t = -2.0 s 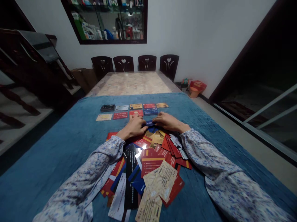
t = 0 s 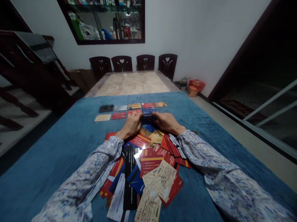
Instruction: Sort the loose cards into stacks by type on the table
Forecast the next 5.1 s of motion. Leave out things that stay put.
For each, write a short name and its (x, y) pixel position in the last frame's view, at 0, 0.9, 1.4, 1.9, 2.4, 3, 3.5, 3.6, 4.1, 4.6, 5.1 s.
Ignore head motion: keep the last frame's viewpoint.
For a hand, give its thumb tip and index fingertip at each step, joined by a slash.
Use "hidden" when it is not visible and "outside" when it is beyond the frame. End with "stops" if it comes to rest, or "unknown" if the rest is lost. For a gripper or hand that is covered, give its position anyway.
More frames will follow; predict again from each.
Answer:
blue card: (148, 118) (149, 118) (149, 118) (149, 116) (151, 112) (150, 109) (149, 109) (149, 109) (149, 110) (149, 109) (152, 109)
left hand: (140, 122)/(144, 117) (140, 122)/(144, 114) (141, 124)/(144, 113) (142, 123)/(144, 113) (144, 119)/(145, 112) (145, 114)/(145, 109) (144, 115)/(144, 110) (144, 115)/(144, 111) (144, 114)/(145, 111) (144, 114)/(145, 111) (146, 114)/(148, 110)
right hand: (156, 121)/(151, 115) (155, 124)/(150, 114) (155, 122)/(151, 113) (155, 121)/(150, 111) (156, 118)/(151, 109) (156, 114)/(152, 108) (155, 114)/(151, 108) (155, 113)/(151, 109) (155, 114)/(151, 109) (154, 113)/(151, 111) (156, 113)/(151, 107)

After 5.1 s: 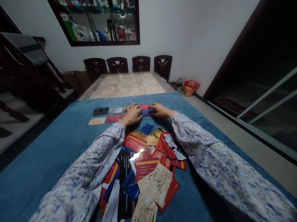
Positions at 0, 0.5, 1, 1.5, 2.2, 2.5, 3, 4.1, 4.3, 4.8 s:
gold card: hidden hidden (189, 140) (189, 140) (190, 141) (190, 141) (187, 139) (179, 132) (177, 131) (176, 131)
left hand: (142, 116)/(144, 112) (148, 120)/(151, 116) (160, 127)/(163, 122) (175, 138)/(180, 135) (185, 145)/(189, 144) (185, 145)/(186, 144) (182, 140)/(183, 137) (174, 134)/(173, 132) (172, 133)/(173, 132) (167, 130)/(170, 132)
right hand: (152, 115)/(147, 109) (160, 115)/(156, 115) (172, 121)/(169, 123) (182, 126)/(179, 128) (188, 129)/(188, 131) (185, 131)/(182, 132) (185, 130)/(176, 128) (179, 137)/(178, 133) (179, 136)/(177, 133) (181, 131)/(177, 132)

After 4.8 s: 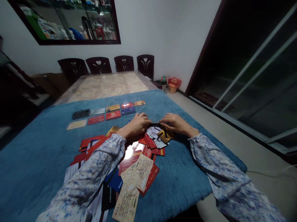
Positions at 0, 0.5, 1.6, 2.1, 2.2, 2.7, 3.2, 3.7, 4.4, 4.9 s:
gold card: (155, 125) (154, 121) (152, 118) (151, 118) (151, 118) (152, 117) (151, 117) (146, 113) (140, 104) (140, 102)
left hand: (148, 125)/(152, 127) (146, 124)/(150, 124) (143, 122)/(148, 117) (144, 122)/(147, 115) (145, 122)/(147, 114) (146, 123)/(147, 115) (145, 123)/(145, 117) (141, 119)/(141, 114) (136, 109)/(136, 106) (136, 107)/(135, 106)
right hand: (160, 124)/(158, 125) (160, 120)/(156, 121) (160, 120)/(154, 115) (158, 120)/(153, 113) (157, 120)/(153, 113) (157, 122)/(153, 112) (157, 121)/(154, 116) (153, 117)/(150, 112) (146, 108)/(144, 104) (146, 106)/(143, 102)

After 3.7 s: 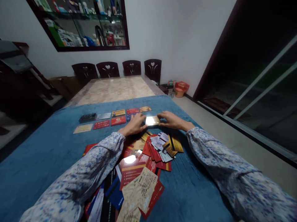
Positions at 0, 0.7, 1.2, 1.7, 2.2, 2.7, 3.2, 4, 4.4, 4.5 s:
gold card: (152, 120) (146, 110) stops
left hand: (146, 126)/(147, 120) (142, 115)/(142, 111) (141, 113)/(141, 111) (141, 113)/(141, 112) (141, 113)/(141, 113) (140, 113)/(142, 113) (142, 111)/(143, 110) (146, 116)/(148, 118) (155, 123)/(157, 126) (158, 126)/(159, 128)
right hand: (159, 124)/(156, 119) (152, 114)/(150, 110) (152, 111)/(149, 108) (151, 111)/(149, 109) (152, 111)/(149, 111) (152, 111)/(149, 111) (154, 109)/(151, 108) (163, 116)/(160, 117) (170, 123)/(167, 124) (171, 124)/(169, 126)

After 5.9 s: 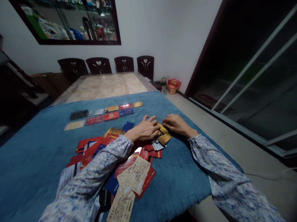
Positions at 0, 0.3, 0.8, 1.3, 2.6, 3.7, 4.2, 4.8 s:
gold card: (163, 129) (159, 127) (157, 125) (156, 125) (154, 120) stops
left hand: (159, 132)/(160, 131) (157, 130)/(157, 129) (151, 126)/(154, 127) (149, 125)/(151, 129) (145, 120)/(149, 118) (146, 123)/(150, 114) (146, 124)/(149, 114) (147, 124)/(147, 119)
right hand: (163, 124)/(162, 125) (159, 128)/(161, 127) (160, 130)/(159, 128) (161, 128)/(160, 128) (161, 119)/(157, 116) (160, 123)/(156, 113) (160, 123)/(156, 113) (159, 124)/(157, 120)

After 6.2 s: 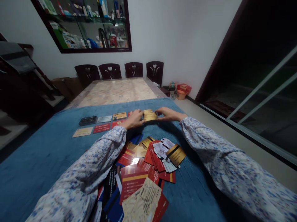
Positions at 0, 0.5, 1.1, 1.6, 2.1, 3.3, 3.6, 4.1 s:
left hand: (144, 121)/(144, 116) (144, 117)/(143, 114) (143, 116)/(142, 115) (143, 116)/(141, 115) (143, 116)/(142, 116) (145, 113)/(146, 112) (146, 114)/(148, 114) (150, 120)/(152, 122)
right hand: (157, 120)/(154, 115) (155, 115)/(152, 112) (153, 114)/(151, 112) (154, 114)/(153, 114) (154, 114)/(152, 114) (157, 112)/(155, 113) (158, 113)/(157, 114) (162, 119)/(160, 120)

